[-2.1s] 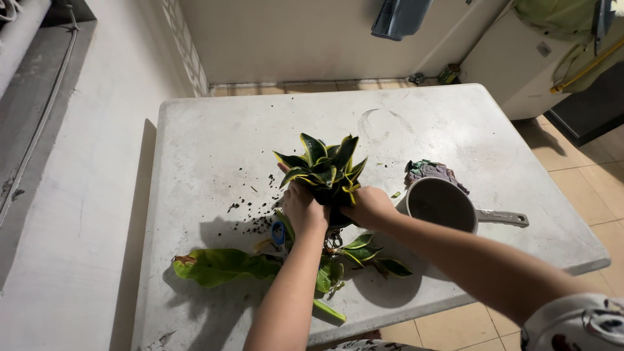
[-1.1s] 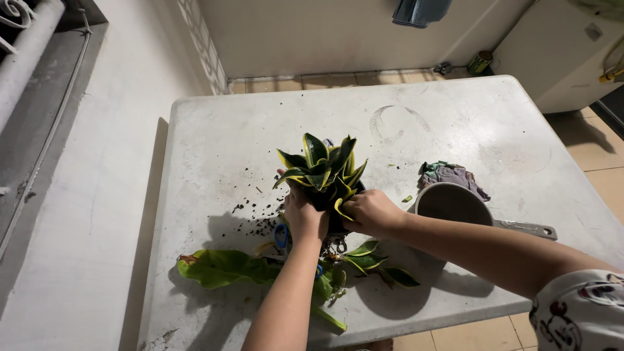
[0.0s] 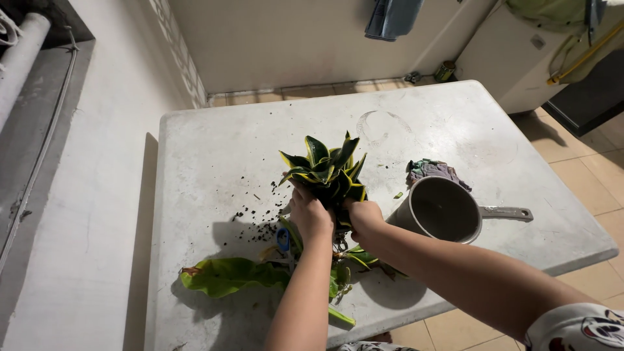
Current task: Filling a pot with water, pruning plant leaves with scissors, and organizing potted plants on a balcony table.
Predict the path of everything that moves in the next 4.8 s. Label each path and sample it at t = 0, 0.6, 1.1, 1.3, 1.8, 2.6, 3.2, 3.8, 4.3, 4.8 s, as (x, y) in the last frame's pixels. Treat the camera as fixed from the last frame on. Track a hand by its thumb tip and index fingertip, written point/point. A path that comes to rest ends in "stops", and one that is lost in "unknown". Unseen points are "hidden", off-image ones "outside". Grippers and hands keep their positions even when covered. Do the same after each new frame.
potted snake plant: (328, 183) (332, 182) (329, 181) (332, 183) (331, 181) (330, 179) (331, 177) (333, 178) (341, 179) (345, 181)
yellow-edged snake plant offshoot: (355, 195) (363, 202) (352, 210) (361, 206) hidden hidden hidden hidden (351, 234) (353, 230)
left hand: (325, 201)/(287, 176) (330, 206)/(291, 172) (326, 190)/(283, 168) (327, 189)/(288, 170) (330, 187)/(287, 170) (326, 188)/(292, 173) (330, 193)/(294, 174) (328, 200)/(295, 171) (334, 195)/(302, 168) (333, 198)/(305, 167)
right hand: (347, 202)/(345, 211) (350, 203)/(357, 213) (355, 203)/(361, 213) (363, 191)/(365, 183) (343, 213)/(353, 206) (345, 211)/(355, 208) (339, 208)/(354, 212) (338, 220)/(353, 218) (341, 218)/(357, 221) (345, 210)/(354, 222)

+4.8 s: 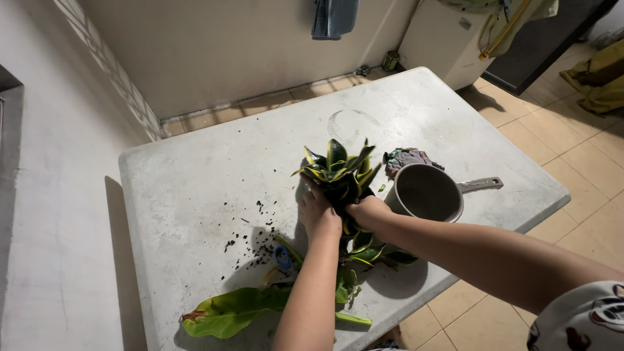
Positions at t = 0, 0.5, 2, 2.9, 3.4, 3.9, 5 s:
potted snake plant: (340, 181) (344, 181) (346, 202) (354, 204) stops
blue-handled scissors: (283, 258) (283, 258) (283, 258) (283, 258) (283, 258) (295, 287) (438, 243)
long green leaf with brown tip: (230, 311) (230, 311) (230, 311) (230, 311) (230, 311) (223, 332) (184, 336)
broad green leaf with stalk: (346, 287) (346, 287) (346, 287) (346, 287) (346, 287) (301, 306) (363, 306)
yellow-edged snake plant offshoot: (359, 228) (359, 228) (378, 239) (392, 257) stops
left hand: (333, 201)/(299, 175) (340, 199)/(303, 173) (333, 220)/(303, 193) (339, 216)/(352, 197) (300, 244)/(298, 224) (293, 297)/(278, 270) (387, 240)/(352, 239)
right hand: (347, 210)/(357, 220) (351, 213)/(361, 222) (382, 246)/(393, 232) (376, 218)/(378, 209) (351, 252)/(349, 240) (318, 290)/(316, 289) (433, 245)/(456, 256)

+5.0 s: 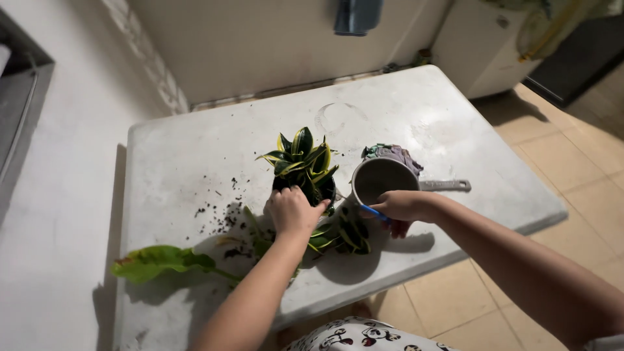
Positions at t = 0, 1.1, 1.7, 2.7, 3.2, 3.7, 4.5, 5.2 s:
potted snake plant: (303, 174) (312, 171) (312, 171) (317, 172) (318, 172) (316, 174) (317, 169) (309, 176)
blue-handled scissors: (369, 211) (346, 187) (363, 195) (352, 210) (350, 201) (378, 193) (346, 189) (332, 197)
left hand: (325, 204)/(296, 199) (332, 200)/(302, 189) (323, 204)/(312, 192) (317, 207)/(311, 196) (337, 210)/(311, 197) (289, 197)/(283, 192) (310, 202)/(306, 199) (265, 213)/(262, 202)
right hand: (361, 211)/(384, 224) (339, 189)/(358, 196) (370, 206)/(378, 181) (357, 212)/(369, 199) (362, 194)/(366, 192) (397, 196)/(401, 191) (334, 200)/(347, 190) (318, 209)/(338, 199)

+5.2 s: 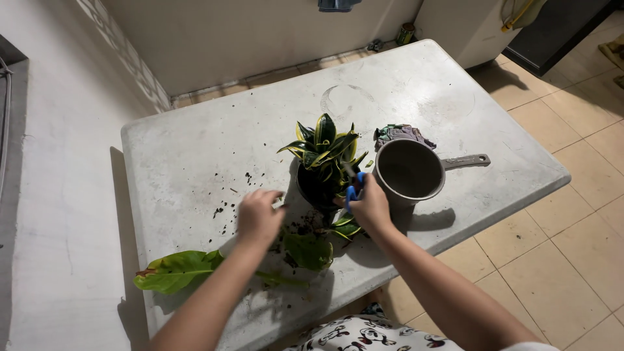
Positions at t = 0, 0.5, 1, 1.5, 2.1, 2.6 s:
potted snake plant: (326, 164) (324, 158) (327, 154) (328, 149) (325, 146) (337, 151)
blue-handled scissors: (354, 183) (369, 172) (360, 154) (364, 152) (359, 153) (394, 166)
left hand: (284, 206)/(280, 195) (314, 182)/(316, 173) (318, 159)/(300, 128) (316, 158)/(324, 139) (313, 150)/(321, 146) (324, 167)/(325, 147)
right hand: (339, 197)/(358, 185) (349, 187)/(363, 181) (335, 166)/(354, 151) (339, 162)/(355, 144) (339, 162)/(354, 145) (396, 176)/(403, 165)

